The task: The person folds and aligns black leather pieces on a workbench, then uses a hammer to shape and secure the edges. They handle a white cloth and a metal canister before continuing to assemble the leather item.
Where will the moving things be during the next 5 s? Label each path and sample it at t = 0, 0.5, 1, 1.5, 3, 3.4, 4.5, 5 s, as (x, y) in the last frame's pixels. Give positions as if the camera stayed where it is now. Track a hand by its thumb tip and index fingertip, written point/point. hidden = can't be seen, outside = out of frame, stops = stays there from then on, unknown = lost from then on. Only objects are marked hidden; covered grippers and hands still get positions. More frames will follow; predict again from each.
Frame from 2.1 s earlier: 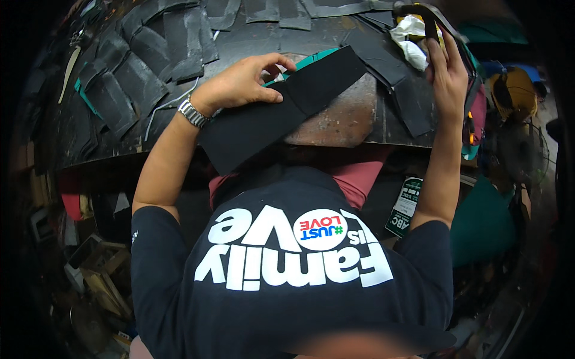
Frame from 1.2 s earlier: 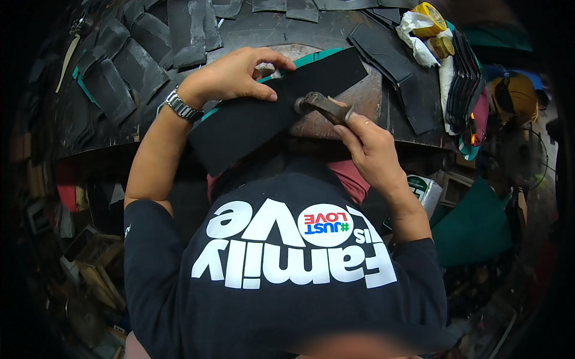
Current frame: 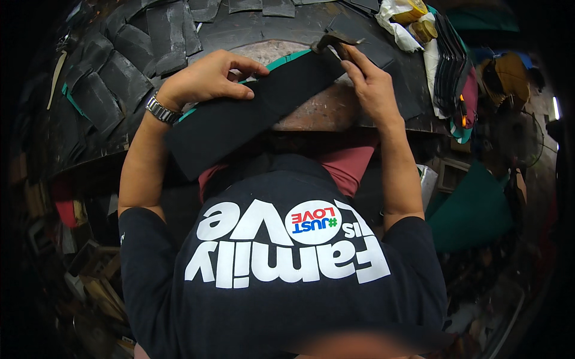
black leather wallet panel with green lining: (259, 108) (257, 110) (257, 112) (291, 65) (311, 52) (309, 53) (456, 78) hidden
hammer with wooden handle: (343, 50) (369, 80) (326, 113) (364, 66) (297, 82) (346, 94) (376, 85) (376, 85)
left hand: (251, 97)/(268, 73) (250, 96)/(267, 72) (252, 99)/(268, 71) (293, 53)/(307, 33) (288, 52)/(309, 36) (285, 49)/(304, 32) (274, 97)/(286, 87) (294, 109)/(303, 97)
right hand: (346, 63)/(347, 45) (362, 98)/(367, 79) (323, 131)/(324, 107) (365, 92)/(367, 73) (288, 101)/(289, 78) (346, 112)/(349, 97) (472, 59)/(466, 64) (444, 34)/(466, 26)

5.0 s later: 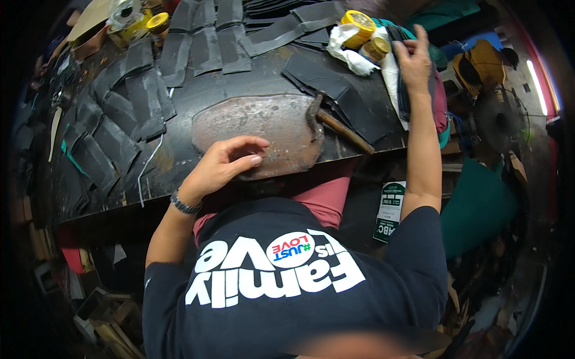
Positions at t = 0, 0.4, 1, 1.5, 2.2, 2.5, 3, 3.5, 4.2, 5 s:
black leather strip with glued edges and green trim: (232, 38) (232, 38) (244, 23) (247, 32) (234, 124) (249, 153) (253, 155) (247, 144) stops
black leather pocket panel: (337, 94) (337, 94) (337, 94) (337, 94) (337, 94) (337, 94) (342, 93) (337, 82) (271, 103) (233, 161)
black leather strip with glued edges: (205, 38) (205, 38) (204, 36) (213, 34) (218, 45) (201, 53) (201, 53) (201, 53) hidden hidden
left hand: (258, 159)/(266, 146) (249, 118)/(252, 103) (218, 61)/(217, 55) (219, 56)/(214, 45) (216, 44)/(213, 42) (241, 153)/(266, 118) (272, 184)/(279, 146) (255, 162)/(265, 135) (222, 144)/(224, 128) (218, 154)/(215, 147)
right hand: (395, 45)/(415, 28) (270, 54)/(263, 25) (258, 22)/(278, 6) (261, 47)/(267, 24) (306, 171)/(286, 149) (300, 164)/(289, 139) (342, 107)/(361, 76) (341, 117)/(361, 75) (351, 106)/(357, 63) (267, 142)/(245, 102)

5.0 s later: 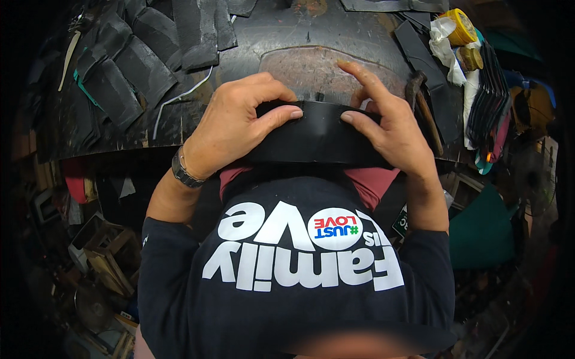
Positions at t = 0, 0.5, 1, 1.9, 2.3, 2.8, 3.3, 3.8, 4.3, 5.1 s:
black leather strip with glued edges and green trim: (319, 97) (319, 97) (319, 97) (321, 109) (322, 114) (338, 103) (333, 97) (334, 89) (323, 82) hidden
black leather pocket panel: (319, 133) (317, 120) (316, 116) (315, 119) (319, 140) (307, 143) (308, 142) (301, 144) (297, 137) (292, 136)
left hand: (293, 114)/(289, 102) (295, 108)/(290, 99) (296, 110)/(287, 103) (296, 95)/(290, 71) (304, 129)/(317, 96) (298, 134)/(320, 106) (298, 131)/(321, 104) (294, 131)/(327, 90) (297, 120)/(318, 75) (297, 117)/(313, 102)
right hand: (352, 115)/(344, 61) (349, 115)/(337, 70) (347, 120)/(334, 71) (345, 115)/(335, 64) (349, 138)/(342, 76) (372, 186)/(377, 88) (348, 143)/(366, 90) (342, 133)/(358, 79) (333, 124)/(348, 74) (349, 97)/(366, 44)

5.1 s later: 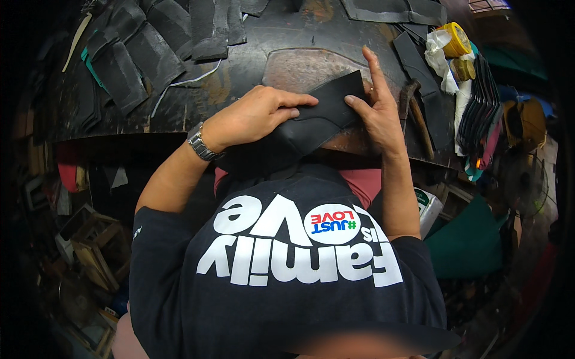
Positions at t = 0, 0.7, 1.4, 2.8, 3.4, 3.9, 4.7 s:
black leather pocket panel: (292, 130) (293, 131) (316, 105) (344, 95) (336, 106) (335, 108) (332, 116)
left hand: (298, 113)/(313, 100) (296, 114)/(316, 96) (298, 109)/(301, 86) (331, 96)/(338, 89) (324, 91)/(331, 81) (321, 73)/(326, 63) (330, 90)/(334, 78)
right hand: (348, 99)/(367, 50) (346, 89)/(366, 41) (349, 126)/(388, 60) (367, 69)/(387, 39) (357, 115)/(389, 63) (354, 125)/(378, 60) (353, 108)/(386, 49)

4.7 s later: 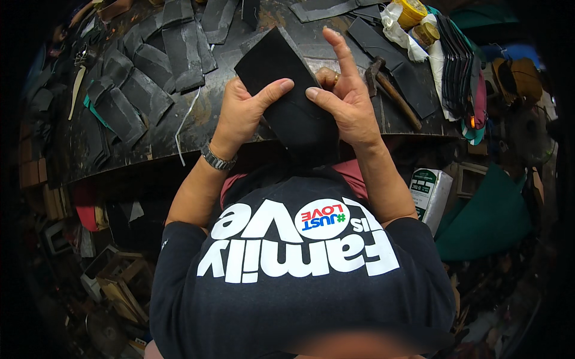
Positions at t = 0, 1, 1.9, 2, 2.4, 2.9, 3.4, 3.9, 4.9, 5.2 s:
hammer with wooden handle: (389, 90) (389, 90) (389, 90) (389, 90) (389, 90) (389, 90) (394, 74) (346, 96) (340, 114) (379, 85)
black leather strip with glued edges and green trim: (301, 61) (286, 48) (277, 75) (275, 79) (270, 97) (301, 106) (297, 102) (281, 106) (288, 109) (288, 107)
black leather pocket panel: (295, 108) (294, 110) (290, 126) (290, 126) hidden hidden hidden hidden hidden hidden
left hand: (287, 86)/(288, 76) (273, 73)/(268, 72) (272, 75)/(282, 69) (269, 71)/(278, 67) (217, 137)/(232, 110) (284, 104)/(285, 80) (282, 94)/(277, 80) (268, 90)/(272, 75) stops
right hand: (310, 96)/(325, 35) (300, 86)/(307, 26) (294, 100)/(307, 31) (296, 115)/(304, 47) (342, 113)/(328, 65) (323, 122)/(323, 79) (394, 86)/(400, 65) (333, 126)/(331, 93) (344, 132)/(347, 104) (376, 104)/(383, 82)

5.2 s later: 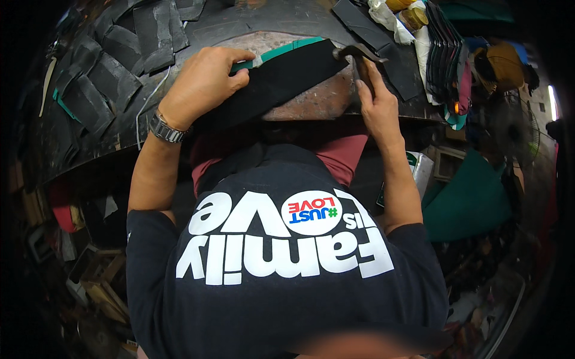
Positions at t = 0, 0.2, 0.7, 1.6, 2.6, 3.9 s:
hammer with wooden handle: (362, 65) (349, 49) (347, 73) (293, 96) (361, 74) (382, 95)
black leather strip with glued edges and green trim: (265, 85) (267, 85) (307, 65) (314, 61) (312, 67) (422, 14)
left hand: (243, 71)/(247, 56) (243, 70)/(248, 55) (297, 45)/(303, 31) (290, 59)/(313, 33) (297, 57)/(309, 34) (249, 53)/(269, 50)
right hand: (359, 84)/(367, 62) (349, 65)/(355, 44) (346, 98)/(349, 78) (303, 119)/(297, 86) (360, 94)/(368, 71) (443, 63)/(456, 48)

